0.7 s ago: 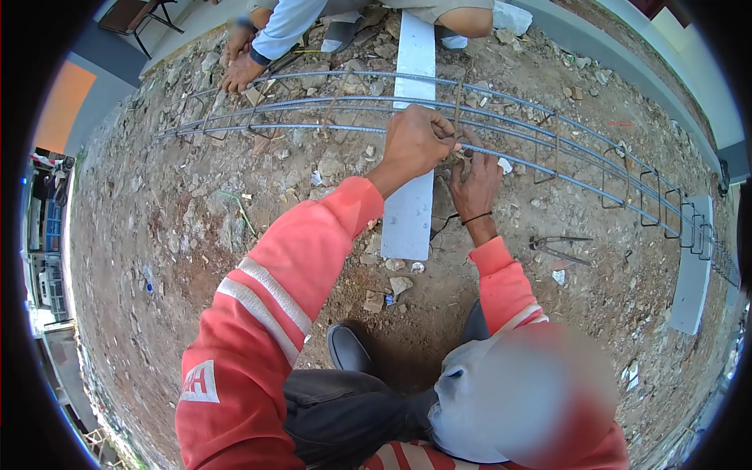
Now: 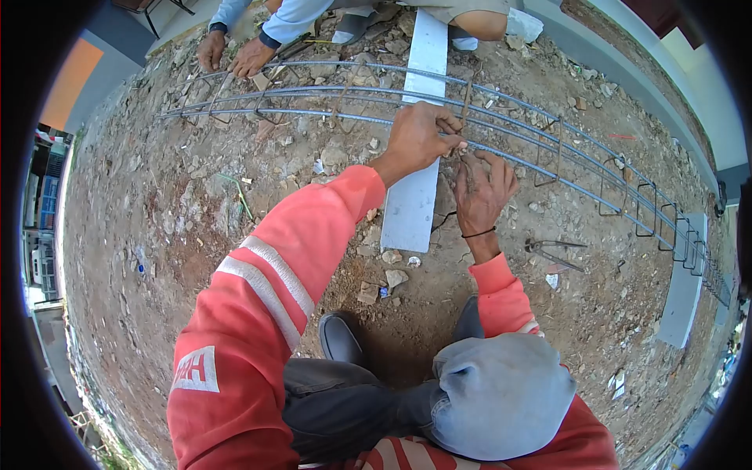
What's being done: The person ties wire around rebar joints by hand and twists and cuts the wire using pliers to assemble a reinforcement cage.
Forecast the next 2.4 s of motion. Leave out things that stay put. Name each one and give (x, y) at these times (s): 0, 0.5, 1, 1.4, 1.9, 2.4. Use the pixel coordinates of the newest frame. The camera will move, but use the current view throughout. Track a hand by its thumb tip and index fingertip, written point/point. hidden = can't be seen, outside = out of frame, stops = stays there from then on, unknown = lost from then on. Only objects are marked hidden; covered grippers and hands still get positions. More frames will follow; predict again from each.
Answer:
short piece of thin tie wire: hidden hidden (457, 165) (464, 162) (468, 122) (451, 139)
right hand: (462, 167)/(467, 155) (468, 168)/(468, 160) (460, 173)/(455, 166) (467, 173)/(468, 178) (478, 115)/(483, 116) (459, 143)/(474, 152)

